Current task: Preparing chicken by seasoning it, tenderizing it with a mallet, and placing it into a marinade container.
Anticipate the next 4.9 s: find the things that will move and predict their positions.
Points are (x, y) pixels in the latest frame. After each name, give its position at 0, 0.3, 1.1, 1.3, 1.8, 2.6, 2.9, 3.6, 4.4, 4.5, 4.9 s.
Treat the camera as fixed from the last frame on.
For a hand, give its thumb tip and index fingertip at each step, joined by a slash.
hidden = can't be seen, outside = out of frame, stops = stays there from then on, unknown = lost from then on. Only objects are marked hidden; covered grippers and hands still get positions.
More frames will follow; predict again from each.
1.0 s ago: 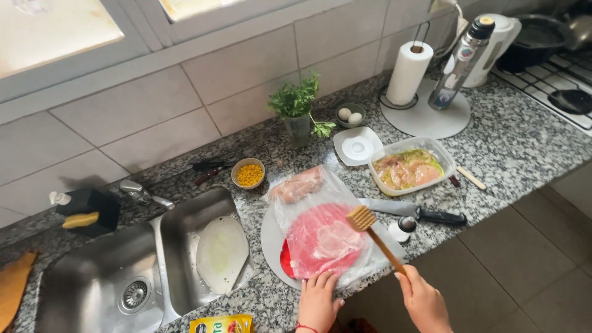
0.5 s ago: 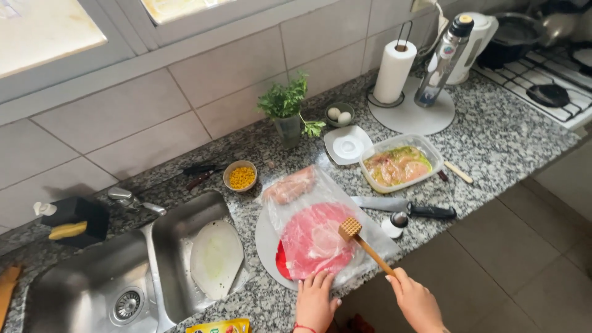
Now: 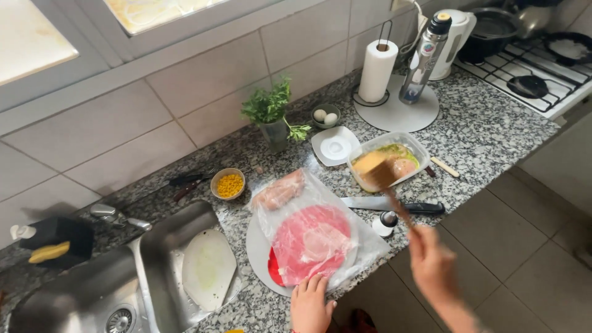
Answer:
wooden meat mallet: (394, 200) (476, 152) (456, 146) stops
clear plastic sheet: (314, 231) (318, 226) (284, 224) (267, 230) (271, 231) (250, 220) (247, 212) stops
salt shaker with black top: (385, 223) (385, 223) (385, 223) (386, 223) (368, 208) (325, 212) (327, 203) (326, 197) (329, 189) (337, 192) (345, 198)
flattened chicken cutlet: (324, 243) (324, 243) (324, 243) (324, 243) (322, 235) (313, 232) stops
left hand: (334, 303)/(326, 277) (353, 286)/(342, 269) (255, 232)/(251, 229) (204, 234)/(196, 229) (328, 254)/(327, 233) (263, 247)/(261, 228) (292, 255)/(292, 242) (299, 264)/(299, 256) (302, 269)/(301, 261) stops
right hand: (412, 237)/(415, 229) (488, 185)/(490, 181) (407, 216)/(404, 201) (388, 228)/(387, 207) (369, 215)/(372, 200) (313, 219)/(316, 193) (320, 213)/(325, 184) (315, 208)/(323, 175) (321, 202)/(333, 168) (324, 203)/(336, 168) (333, 212)/(344, 178)

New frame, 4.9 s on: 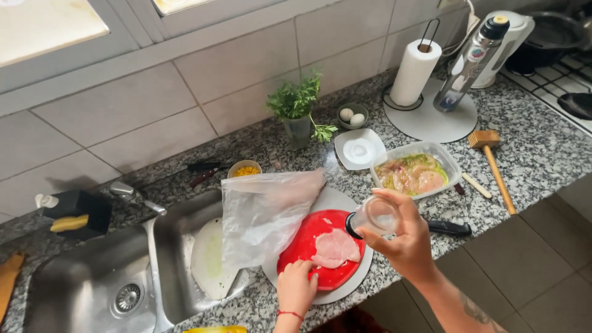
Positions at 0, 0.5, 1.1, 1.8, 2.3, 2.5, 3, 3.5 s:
salt shaker with black top: (373, 218) (358, 222) (366, 213) (391, 217) (421, 212) (431, 214) (433, 212) (417, 212)
flattened chicken cutlet: (336, 248) (336, 248) (336, 248) (336, 248) (343, 247) (344, 244) (352, 234) (328, 244)
left hand: (315, 279)/(314, 272) (314, 281)/(313, 273) (315, 282)/(314, 276) (323, 282)/(322, 276) (355, 263)/(350, 253) (355, 261)/(351, 252) (342, 241)/(341, 243) (310, 238)/(312, 242)
right hand: (361, 236)/(376, 200) (343, 235)/(360, 196) (354, 226)/(372, 190) (377, 230)/(395, 195) (447, 204)/(426, 206) (457, 205)/(436, 209) (460, 202)/(439, 205) (443, 201)/(422, 202)

